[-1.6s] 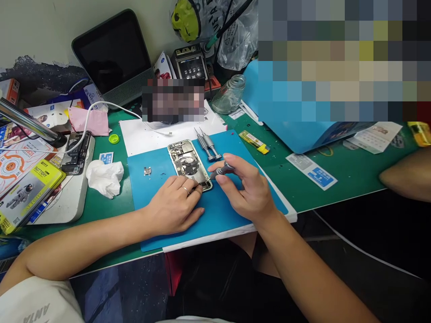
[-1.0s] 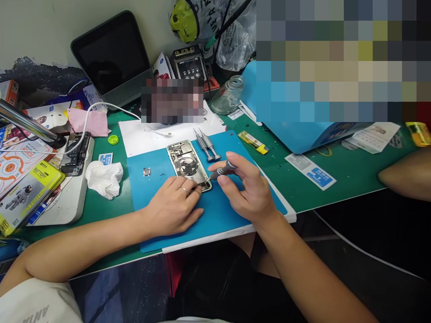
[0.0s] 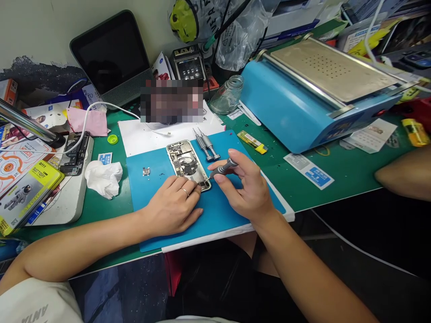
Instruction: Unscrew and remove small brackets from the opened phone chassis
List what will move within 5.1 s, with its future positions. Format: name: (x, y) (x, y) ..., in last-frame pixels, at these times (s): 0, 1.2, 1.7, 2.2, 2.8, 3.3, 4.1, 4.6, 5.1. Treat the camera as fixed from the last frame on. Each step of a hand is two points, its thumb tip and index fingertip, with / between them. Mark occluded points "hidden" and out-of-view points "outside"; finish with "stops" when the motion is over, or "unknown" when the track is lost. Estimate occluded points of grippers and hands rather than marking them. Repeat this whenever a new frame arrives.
gray precision screwdriver: (222, 169) (225, 167) (221, 174) (219, 178) (220, 171) stops
right hand: (216, 178)/(228, 152) (218, 177)/(233, 149) (216, 182)/(227, 162) (215, 183)/(222, 170) (216, 181)/(229, 155) stops

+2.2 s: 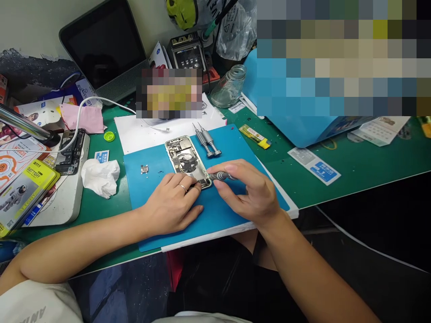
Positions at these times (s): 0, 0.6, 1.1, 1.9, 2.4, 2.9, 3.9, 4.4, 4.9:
gray precision screwdriver: (220, 176) (220, 168) stops
right hand: (215, 180)/(222, 168) (216, 178)/(230, 151) (215, 176)/(231, 146) stops

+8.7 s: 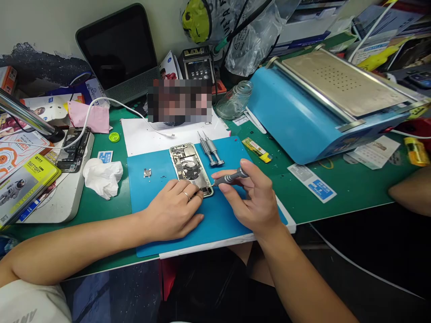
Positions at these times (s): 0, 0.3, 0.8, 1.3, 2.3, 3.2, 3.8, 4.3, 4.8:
gray precision screwdriver: (229, 178) (230, 178) (230, 178) (231, 177) (250, 173) (248, 165) (248, 162) (246, 163) (247, 169)
left hand: (204, 215)/(201, 198) (204, 215)/(201, 198) (204, 216)/(201, 197) (206, 216)/(204, 192) (207, 220)/(200, 194) (205, 226)/(196, 195) (212, 243)/(206, 228) (213, 234)/(204, 225) (208, 204)/(203, 194)
right hand: (220, 187)/(242, 162) (221, 187)/(245, 162) (221, 187)/(245, 163) (221, 187)/(245, 161) (235, 182)/(285, 152) (235, 171)/(263, 150) (237, 168)/(264, 147) (234, 167)/(259, 147) (239, 175)/(270, 148)

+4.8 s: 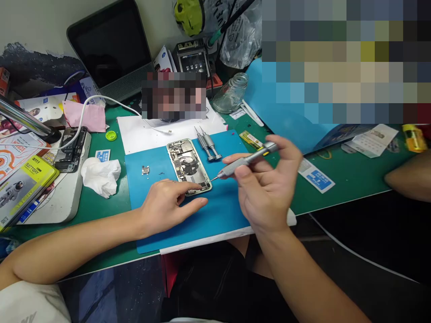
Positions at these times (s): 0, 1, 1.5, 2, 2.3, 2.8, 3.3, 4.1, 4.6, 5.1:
gray precision screwdriver: (244, 162) (232, 175) (233, 175) (233, 175) stops
left hand: (207, 199)/(202, 190) (199, 195)/(199, 198) (198, 195)/(199, 198) (199, 195)/(199, 198) (200, 195)/(199, 198) (199, 196)/(200, 196) stops
right hand: (236, 169)/(266, 141) (222, 182)/(249, 158) (223, 183)/(250, 157) (224, 183)/(251, 157) (224, 182)/(252, 156) (225, 182)/(253, 156) (222, 182)/(252, 156) (223, 183)/(251, 156) (225, 182)/(254, 155) (224, 182)/(255, 154)

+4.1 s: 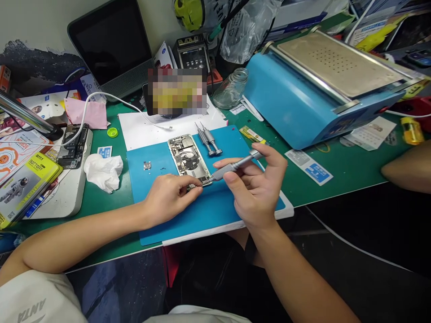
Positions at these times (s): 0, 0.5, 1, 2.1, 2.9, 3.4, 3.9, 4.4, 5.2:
gray precision screwdriver: (233, 167) (236, 167) (236, 166) (230, 163) (223, 171) (221, 171) (215, 173) stops
left hand: (201, 189)/(202, 189) (200, 188)/(202, 190) (201, 189)/(201, 189) (205, 203)/(198, 185) (202, 201)/(197, 184) stops
right hand: (222, 175)/(250, 148) (224, 175)/(252, 147) (224, 175)/(254, 146) (216, 175)/(241, 149) (212, 179)/(236, 160) (211, 179)/(231, 161) (217, 180)/(226, 164) (221, 179)/(222, 166) (221, 176)/(220, 165)

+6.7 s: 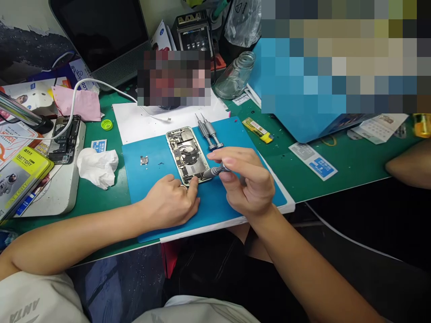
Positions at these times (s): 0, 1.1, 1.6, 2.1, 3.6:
gray precision screwdriver: (215, 171) (218, 167) (229, 164) (241, 156) (237, 155)
left hand: (201, 198)/(195, 177) (201, 199)/(196, 177) (200, 200)/(195, 177) (200, 185)/(200, 175) (203, 193)/(206, 181)
right hand: (218, 174)/(224, 161) (208, 175)/(228, 155) (217, 172)/(245, 151) (232, 161)/(263, 138) (224, 161)/(248, 141)

